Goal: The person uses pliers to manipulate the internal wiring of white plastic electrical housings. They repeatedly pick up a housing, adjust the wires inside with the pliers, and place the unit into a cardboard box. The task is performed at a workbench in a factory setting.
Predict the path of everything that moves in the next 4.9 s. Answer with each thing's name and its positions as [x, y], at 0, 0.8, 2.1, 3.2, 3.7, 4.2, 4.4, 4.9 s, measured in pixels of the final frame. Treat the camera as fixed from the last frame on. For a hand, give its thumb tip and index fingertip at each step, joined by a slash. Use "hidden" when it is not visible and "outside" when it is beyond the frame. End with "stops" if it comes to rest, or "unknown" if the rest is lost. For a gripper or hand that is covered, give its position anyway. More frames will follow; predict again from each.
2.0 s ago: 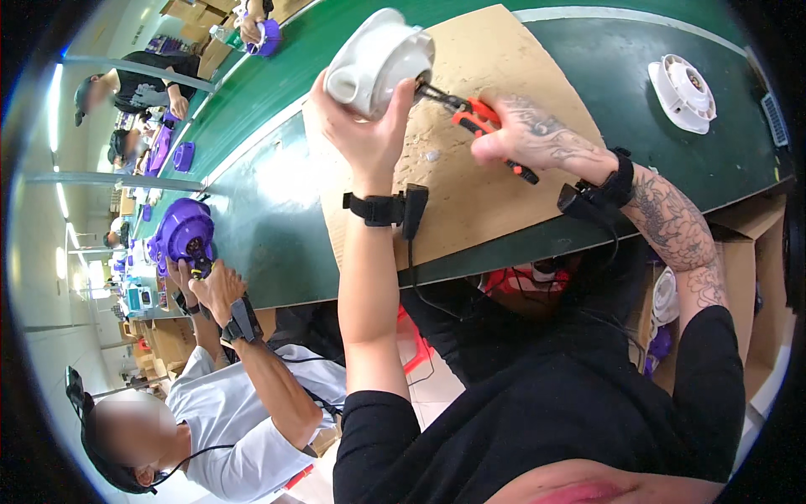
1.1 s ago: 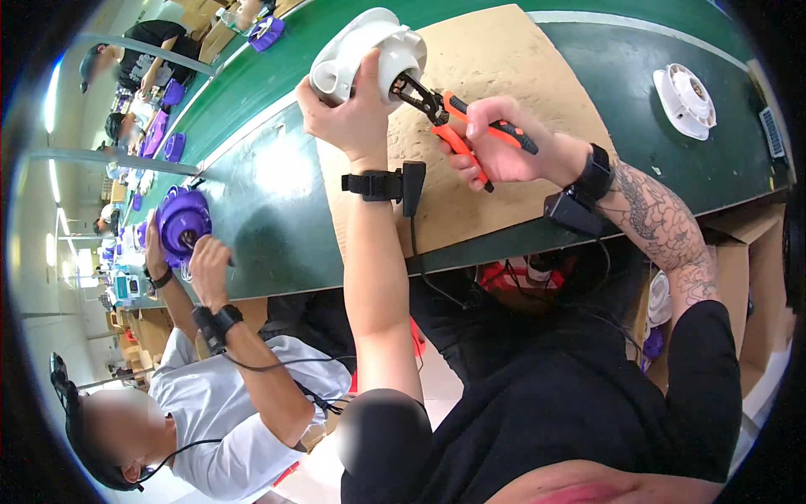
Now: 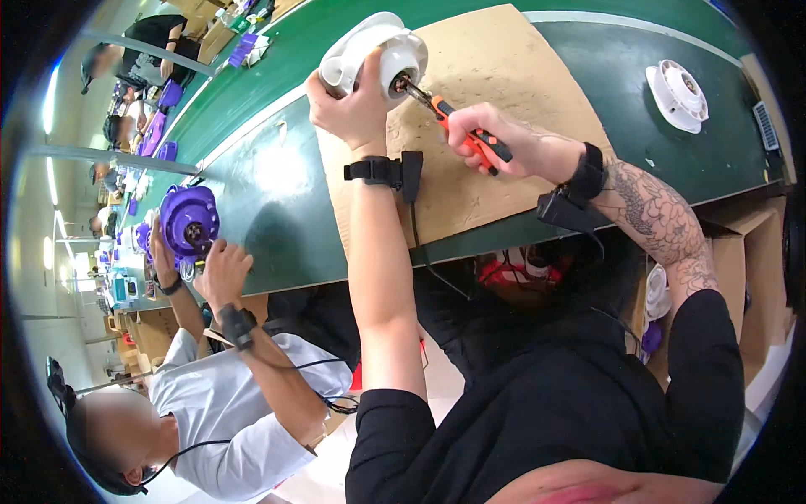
orange-handled pliers: [446, 113] [472, 122] [442, 68] [483, 89] [515, 9] outside outside [574, 32]
white plastic housing: [374, 60] [352, 74] [375, 75] [301, 92] [423, 77] [492, 120] [469, 83] outside
small copper-coil motor: [401, 83] [352, 75] [398, 71] [419, 93] outside outside stops
left hand: [369, 54]/[340, 67] [306, 62]/[315, 79] [361, 48]/[340, 74] [291, 77]/[278, 105] [376, 60]/[396, 65] [455, 85]/[464, 100] [428, 59]/[421, 70] [424, 27]/[389, 30]
right hand: [459, 133]/[459, 147] [501, 163]/[485, 109] [486, 100]/[474, 57] [515, 120]/[510, 92] [534, 32]/[538, 26] outside outside [588, 51]/[560, 48]

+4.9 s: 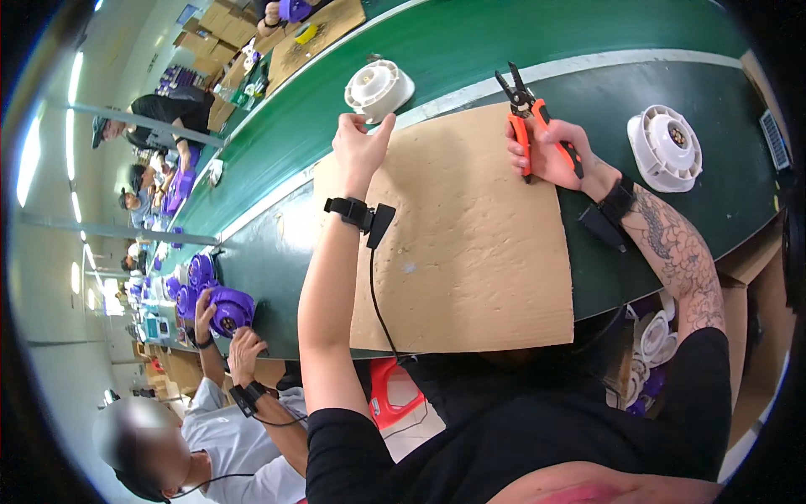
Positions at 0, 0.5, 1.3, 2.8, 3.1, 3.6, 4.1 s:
orange-handled pliers: [528, 112] [521, 108] [520, 113] [624, 336] [616, 331] [688, 344] [735, 347]
white plastic housing: [379, 91] [354, 73] [287, 110] stops
white plastic housing: hidden hidden hidden [655, 332] [652, 327] [679, 331] [619, 332]
left hand: [389, 116]/[358, 122] [383, 80]/[367, 83] [497, 297]/[513, 249] [463, 300]/[473, 282] [472, 298]/[478, 283] [494, 297]/[494, 278] [519, 382]/[539, 271]
right hand: [544, 134]/[514, 134] [539, 119]/[509, 132] [533, 121]/[510, 135] [615, 354]/[636, 334] [609, 344]/[631, 327] [679, 359]/[695, 336] [721, 389]/[710, 269]

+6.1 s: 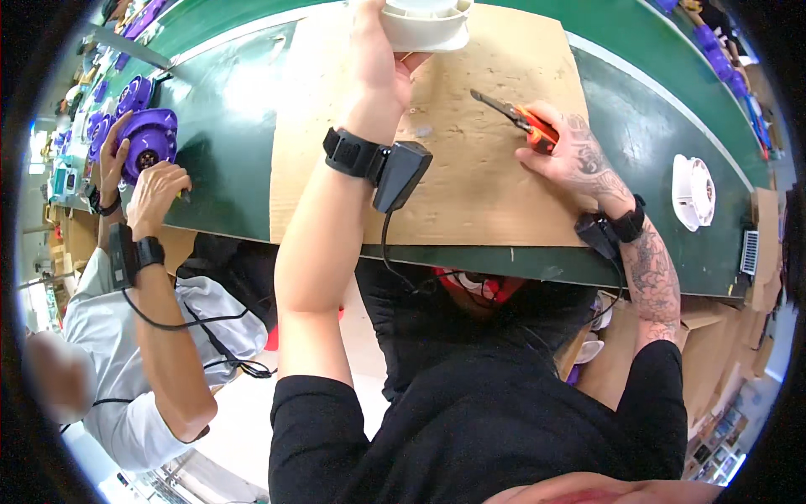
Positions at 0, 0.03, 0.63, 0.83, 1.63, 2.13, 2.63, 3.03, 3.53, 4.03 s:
orange-handled pliers: [525, 121] [524, 123] [471, 119] [476, 122] [591, 93] [605, 150] [600, 128] [615, 142] [607, 106] [606, 103]
white plastic housing: [426, 23] [423, 22] [406, 22] [405, 25] [444, 29] [476, 49] [478, 49] [509, 89] [516, 118] [518, 115]
small copper-coil motor: hidden hidden hidden hidden hidden [488, 28] [490, 25] [523, 77] [537, 110] [547, 105]
left hand: outside outside outside outside [404, 3]/[414, 2] [448, 23]/[450, 28] [451, 21]/[452, 27] [475, 47]/[485, 53] [497, 69]/[502, 80] [500, 65]/[503, 81]
right hand: [526, 150]/[526, 119] [525, 149]/[526, 120] [500, 132]/[490, 100] [504, 136]/[493, 107] [583, 127]/[556, 95] [610, 163]/[604, 136] [571, 171]/[568, 148] [606, 168]/[608, 134] [636, 115]/[638, 78] [640, 143]/[638, 87]

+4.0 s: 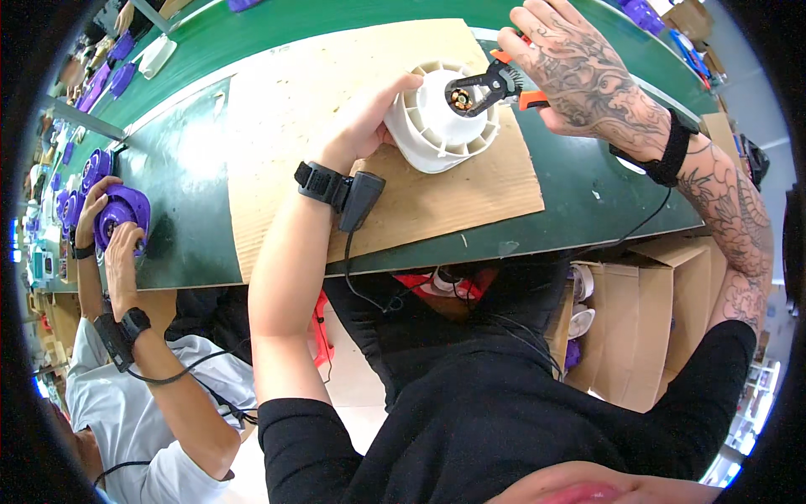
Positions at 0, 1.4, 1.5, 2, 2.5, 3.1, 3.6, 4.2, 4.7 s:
orange-handled pliers: [511, 79] [481, 62] [485, 65] [491, 117] [445, 73] [445, 82] [440, 94] [451, 80] [472, 71]
white plastic housing: [442, 116] [398, 72] [398, 70] [407, 54] [359, 30] [376, 52] [380, 56] [387, 56] [379, 53]
small copper-coil motor: [462, 98] [433, 67] [437, 68] hidden hidden [401, 60] [410, 72] [417, 65] [390, 56]
left hand: [415, 76]/[423, 89] [403, 62]/[370, 50] [407, 66]/[375, 50] [422, 83]/[394, 41] [393, 51]/[327, 27] [389, 61]/[323, 20] [376, 58]/[342, 13] [379, 51]/[334, 20] [360, 43]/[313, 21]
right hand: [554, 104]/[535, 55] [520, 102]/[518, 47] [521, 99]/[513, 52] [507, 140]/[502, 147] [451, 103]/[465, 72] [454, 103]/[461, 69] [456, 120]/[460, 107] [467, 108]/[471, 92] [479, 97]/[492, 62]

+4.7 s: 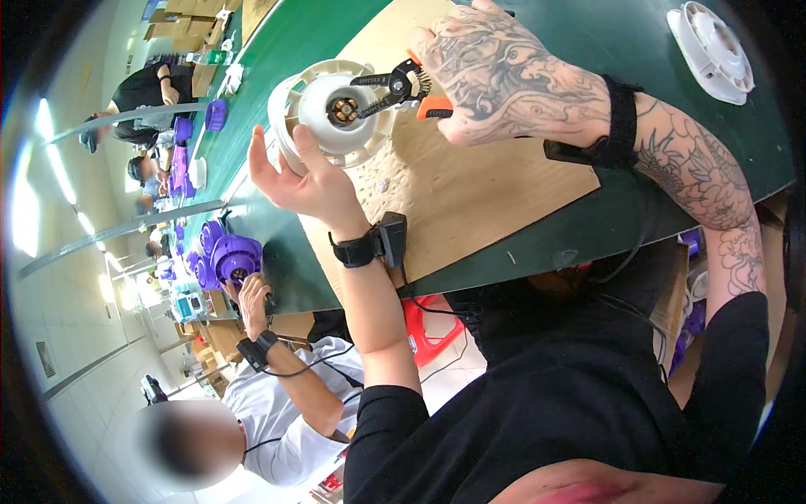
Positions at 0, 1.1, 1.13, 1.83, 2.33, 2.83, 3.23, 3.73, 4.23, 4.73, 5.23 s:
orange-handled pliers: [418, 84] [428, 109] [426, 108] [421, 92] [421, 93] [424, 96] [419, 109] [430, 100] [425, 110] [432, 95] [454, 70]
white plastic housing: [331, 116] [336, 110] [326, 105] [344, 104] [346, 104] [350, 103] [346, 105] [355, 107] [337, 104] [341, 94] [256, 154]
small copper-coil motor: [344, 110] [373, 106] [365, 102] [371, 97] [375, 96] [385, 97] [385, 98] [381, 98] [380, 101] [382, 90] [403, 56]
left hand: [304, 128]/[258, 138] [331, 123]/[279, 133] [329, 123]/[278, 134] [323, 118]/[273, 126] [329, 116]/[276, 125] [335, 116]/[279, 125] [333, 122]/[279, 133] [336, 107]/[277, 116] [327, 119]/[284, 116] [329, 113]/[295, 110] [248, 151]/[234, 154]
right hand: [442, 110]/[438, 54] [447, 139]/[453, 110] [443, 142]/[459, 119] [453, 120]/[439, 75] [454, 118]/[444, 79] [455, 119]/[454, 94] [445, 140]/[459, 130] [459, 124]/[444, 85] [442, 149]/[463, 138] [449, 128]/[466, 103] [471, 102]/[487, 84]

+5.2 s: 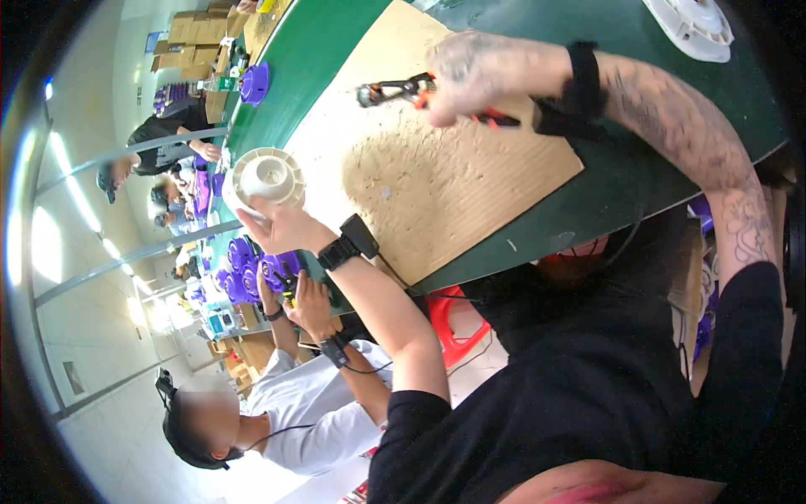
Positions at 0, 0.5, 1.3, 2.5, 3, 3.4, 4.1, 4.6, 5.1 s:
orange-handled pliers: [426, 91] [423, 45] outside outside outside outside [421, 176] [411, 164] [407, 164]
white plastic housing: [267, 184] [377, 125] [407, 88] outside outside [336, 14] [349, 64] [335, 1] outside
small copper-coil motor: [368, 96] [363, 55] outside stops
left hand: [260, 180]/[248, 183] [329, 128]/[332, 120] [433, 109]/[367, 70] [428, 80]/[391, 54] [396, 15]/[374, 15] [353, 32]/[334, 26] [350, 84]/[330, 81] [340, 13]/[329, 15] [338, 7]/[327, 12]
right hand: [443, 119]/[458, 98] [441, 75]/[450, 48] outside outside outside outside [454, 180]/[426, 147] [446, 172]/[414, 137] [445, 175]/[413, 139]

